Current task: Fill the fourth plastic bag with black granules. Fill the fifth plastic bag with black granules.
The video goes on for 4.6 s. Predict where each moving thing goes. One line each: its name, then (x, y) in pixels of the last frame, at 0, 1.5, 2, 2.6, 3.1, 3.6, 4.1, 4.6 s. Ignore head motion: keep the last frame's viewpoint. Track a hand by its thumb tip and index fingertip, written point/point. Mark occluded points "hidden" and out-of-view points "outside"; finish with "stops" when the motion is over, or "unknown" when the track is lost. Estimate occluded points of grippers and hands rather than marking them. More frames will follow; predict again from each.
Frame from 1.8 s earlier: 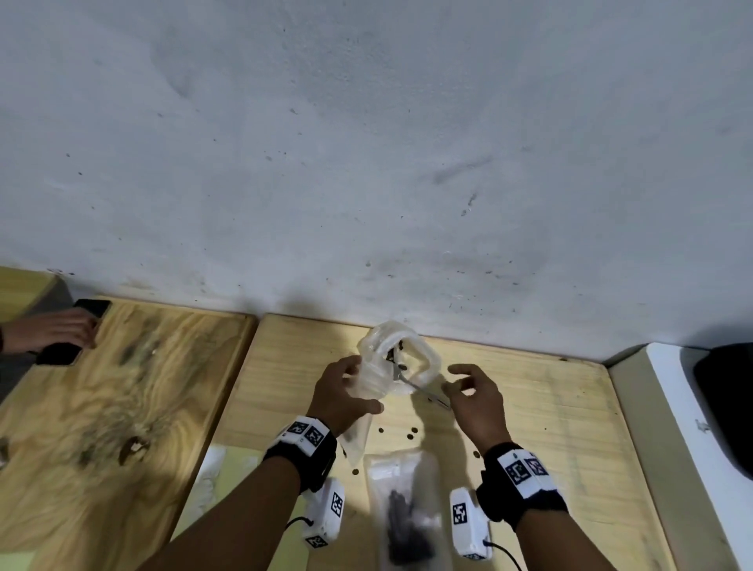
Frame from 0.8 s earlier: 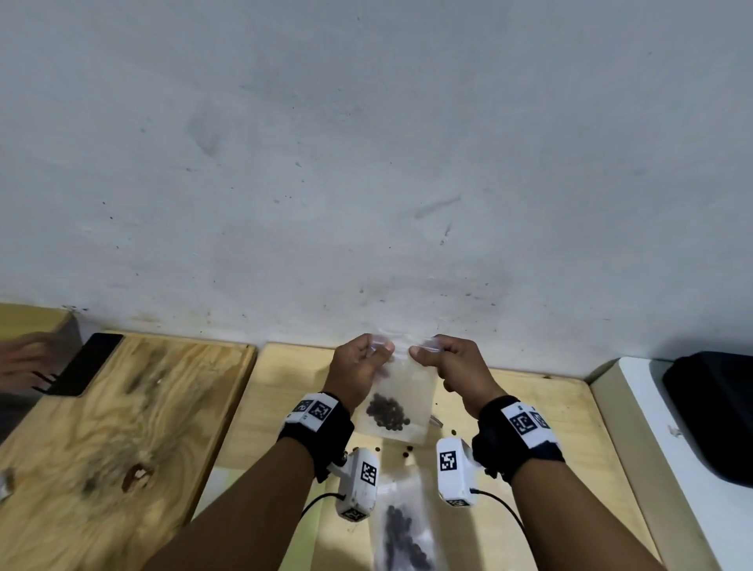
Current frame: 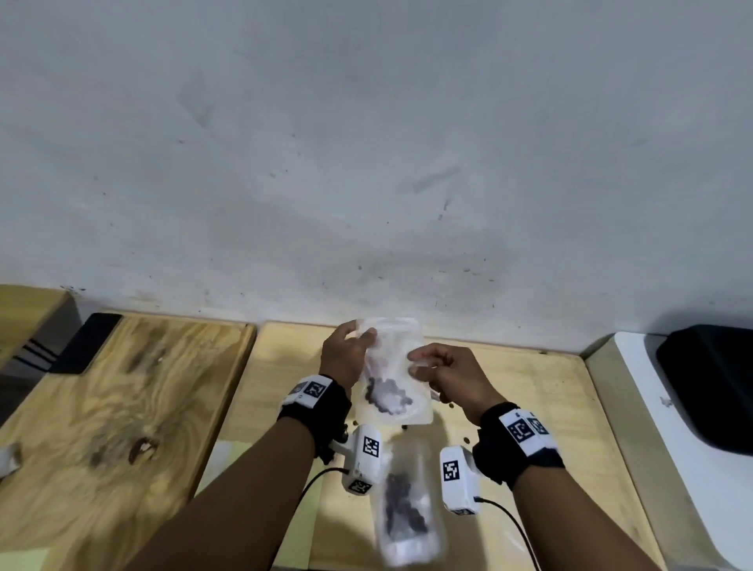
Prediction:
clear zip bag with black granules: (392, 371) (404, 500) stops
clear zip bag with black granules: hidden (527, 497) (532, 500) (477, 427) (404, 411) (410, 408) (410, 404) (413, 397)
left hand: (375, 333)/(368, 329) (514, 483)/(506, 477) (514, 481)/(514, 467) (456, 419)/(473, 419) (412, 385)/(396, 401) (398, 387)/(393, 401) (426, 395)/(403, 378) (414, 432)/(408, 354)
right hand: (413, 371)/(414, 363) (525, 512)/(558, 490) (564, 492)/(560, 488) (498, 428)/(495, 415) (408, 418)/(408, 407) (412, 398)/(412, 401) (430, 391)/(432, 382) (434, 393)/(412, 384)

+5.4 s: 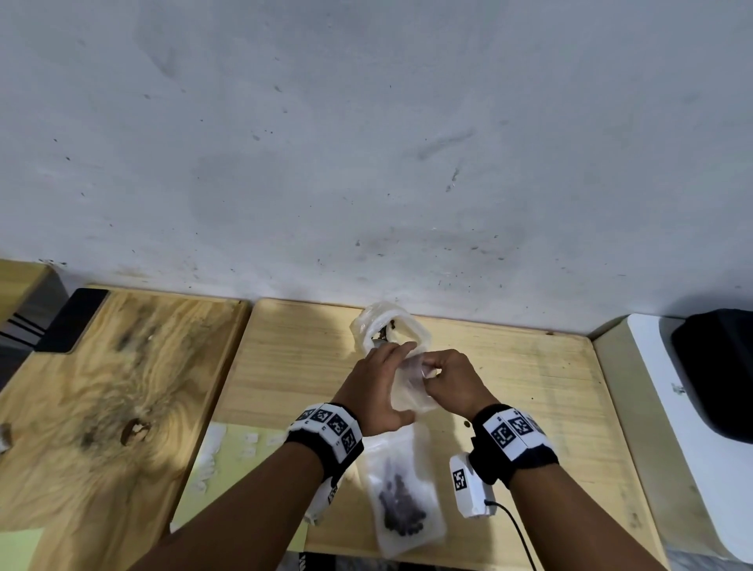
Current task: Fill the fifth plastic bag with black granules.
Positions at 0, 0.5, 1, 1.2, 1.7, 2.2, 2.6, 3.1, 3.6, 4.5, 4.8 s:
clear zip bag with black granules: (411, 386) (390, 386) (369, 382) (367, 378) (370, 370) (375, 376) (384, 380) (376, 381) (369, 375) (380, 370) (384, 369)
metal spoon: (390, 355) (390, 355) (410, 371) (409, 370) (433, 335) (427, 347) (429, 355) (421, 343) (434, 338) stops
translucent plastic container: (392, 330) (392, 330) (392, 330) (392, 330) (404, 325) (402, 330) (408, 334) (402, 334) (398, 325) (407, 326) (410, 326)
left hand: (417, 416)/(412, 344) (395, 412)/(386, 359) (388, 381)/(378, 337) (391, 367)/(375, 334) (383, 362)/(373, 333) (393, 371)/(375, 337) (402, 375)/(383, 341) (392, 378)/(386, 351) (389, 373)/(370, 335) (401, 363)/(385, 330) (398, 365)/(381, 328)
right hand: (423, 382)/(409, 379) (415, 381)/(408, 373) (418, 372)/(436, 367) (420, 373)/(432, 379) (437, 333)/(447, 338) (441, 341)/(448, 352) (443, 350)/(451, 359) (432, 348)/(441, 358) (464, 339)/(480, 350) (446, 332)/(456, 340) (444, 334)/(453, 343)

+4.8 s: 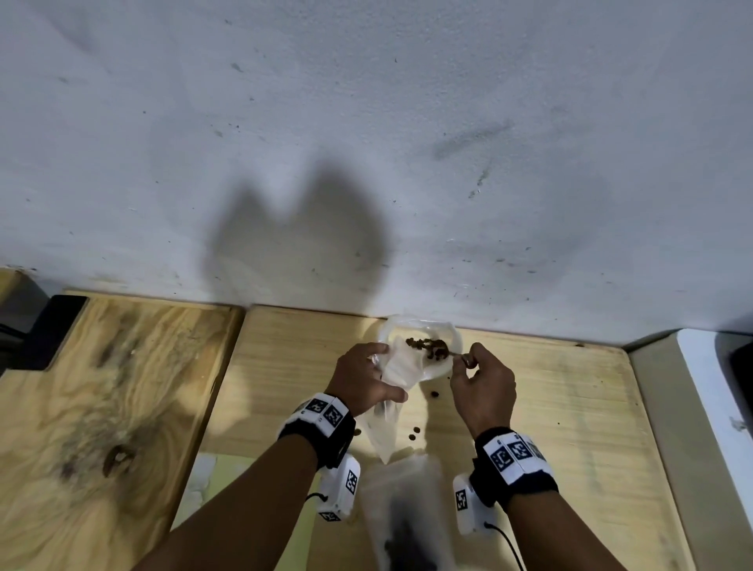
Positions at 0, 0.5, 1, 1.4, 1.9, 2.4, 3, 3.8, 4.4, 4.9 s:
metal spoon: (454, 354) (447, 369) (428, 364) (456, 358) (449, 372) (460, 368) (444, 366) (454, 369) (451, 378) (444, 377)
left hand: (406, 396)/(387, 349) (410, 407)/(397, 355) (403, 411)/(393, 359) (399, 406)/(384, 354) (401, 409)/(385, 358) (405, 406)/(386, 354) (403, 409)/(385, 358) (409, 409)/(395, 351) (407, 414)/(393, 356) (413, 419)/(400, 360)
right hand: (461, 359)/(472, 373) (462, 377)/(471, 398) (446, 385)/(465, 395) (490, 374)/(514, 393) (485, 376)/(519, 397) (481, 374)/(496, 390) (459, 374)/(467, 389) (461, 371)/(471, 390) (463, 379)/(473, 397) (466, 385)/(481, 404)

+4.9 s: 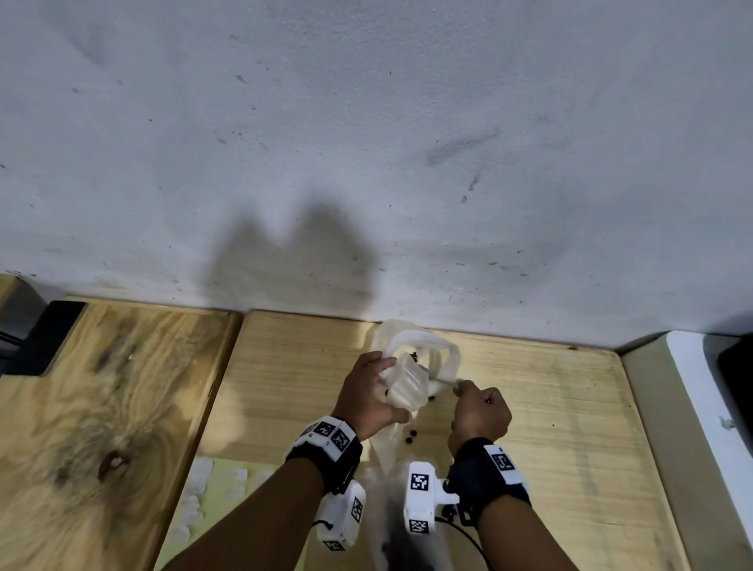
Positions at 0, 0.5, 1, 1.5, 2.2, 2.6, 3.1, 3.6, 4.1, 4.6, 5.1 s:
clear zip bag with black granules: (397, 406) (393, 409) (385, 410) (385, 408) (387, 408) (389, 409) (372, 428) (382, 431) (412, 425) (411, 421) (420, 414)
metal spoon: (440, 379) (433, 372) (427, 367) (441, 369) (463, 362) (456, 359) (430, 363) hidden hidden hidden hidden
left hand: (409, 420)/(396, 363) (407, 419)/(394, 368) (402, 414)/(386, 366) (404, 408)/(382, 358) (407, 414)/(386, 362) (408, 422)/(389, 364) (391, 436)/(368, 376) (404, 441)/(380, 374) (390, 380)/(382, 387) (407, 373)/(401, 389) (392, 358)/(399, 372)
right hand: (462, 387)/(476, 406) (458, 396)/(452, 398) (452, 394)/(455, 397) (466, 383)/(486, 405) (512, 374)/(541, 396) (488, 363)/(513, 380) (445, 368)/(458, 390) (432, 399)/(413, 391) (431, 385)/(445, 358) (434, 381)/(442, 393) (447, 389)/(464, 382)

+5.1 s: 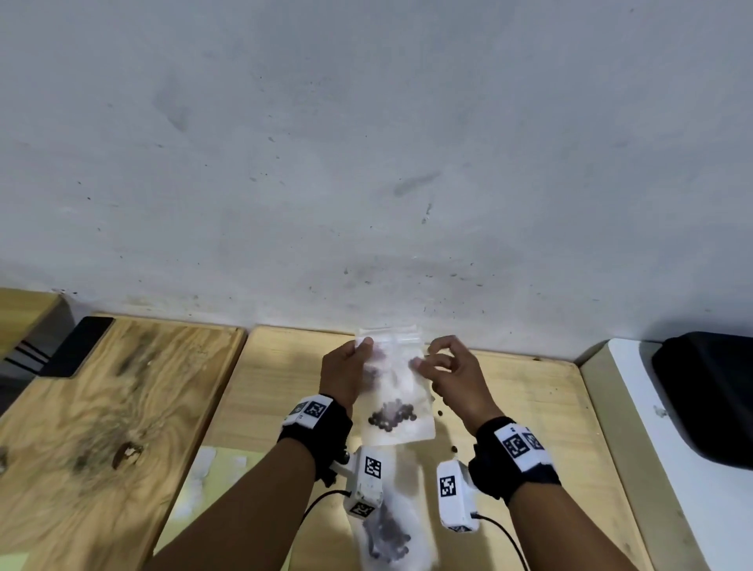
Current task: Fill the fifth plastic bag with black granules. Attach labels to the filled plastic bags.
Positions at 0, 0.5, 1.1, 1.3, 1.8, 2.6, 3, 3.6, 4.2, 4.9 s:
clear zip bag with black granules: (394, 518) (394, 518) (394, 518) (394, 518) (394, 518) (394, 518) (394, 518) (394, 518) (394, 518) (381, 507)
clear zip bag with black granules: (394, 385) (333, 434) (183, 474) (177, 469) (170, 466) (245, 452) (308, 443) (433, 439) (525, 512) (526, 521)
small white label: hidden hidden hidden hidden (235, 462) (254, 426) (309, 414) (433, 413) (523, 494) (520, 495)
left hand: (372, 341)/(379, 354) (328, 434)/(329, 416) (173, 478)/(179, 461) (167, 473)/(172, 454) (159, 471)/(164, 450) (242, 427)/(244, 408) (300, 418)/(305, 398) (415, 444)/(419, 424) (519, 533)/(507, 506) (344, 482)/(343, 473)
right hand: (414, 362)/(428, 357) (358, 441)/(346, 406) (250, 465)/(245, 453) (248, 458)/(254, 444) (234, 458)/(235, 463) (249, 423)/(261, 425) (309, 416)/(334, 407) (448, 461)/(451, 445) (542, 547)/(540, 526) (383, 525)/(401, 486)

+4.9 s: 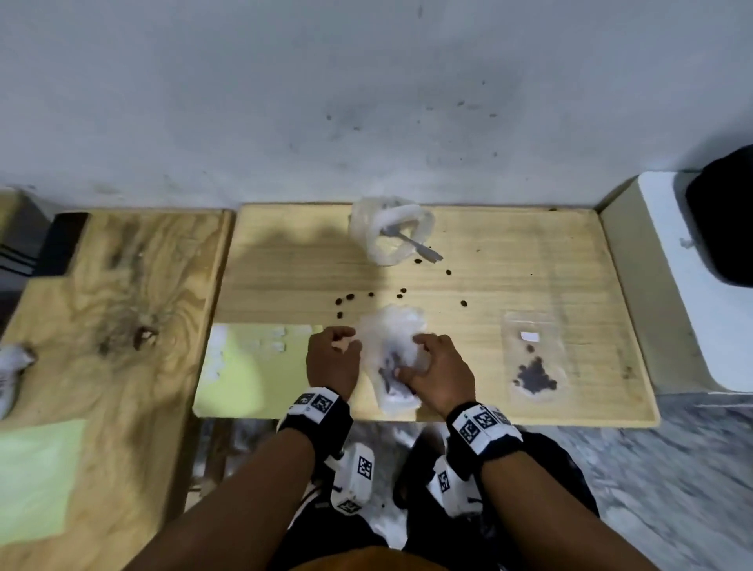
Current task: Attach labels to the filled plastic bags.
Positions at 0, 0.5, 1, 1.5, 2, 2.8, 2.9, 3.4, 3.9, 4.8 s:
clear zip bag with black granules: (394, 357) (382, 354) (244, 319) (204, 322) (214, 317) (314, 251) (313, 252) (314, 262) (311, 263) (493, 322)
small white label: hidden hidden hidden (271, 338) (262, 330) (313, 223) (311, 225) (309, 231) (307, 232) (495, 301)
left hand: (356, 338)/(354, 331) (360, 352)/(361, 341) (236, 327)/(232, 308) (199, 329)/(190, 311) (205, 326)/(199, 303) (301, 247)/(303, 214) (304, 236)/(301, 212) (300, 238)/(298, 217) (292, 235)/(290, 216) (473, 338)/(473, 323)
right hand: (397, 369)/(412, 338) (400, 352)/(405, 338) (300, 330)/(293, 325) (274, 349)/(275, 342) (265, 339)/(264, 327) (317, 219)/(324, 212) (317, 219)/(340, 202) (316, 230)/(336, 218) (316, 248)/(328, 235) (519, 343)/(513, 327)

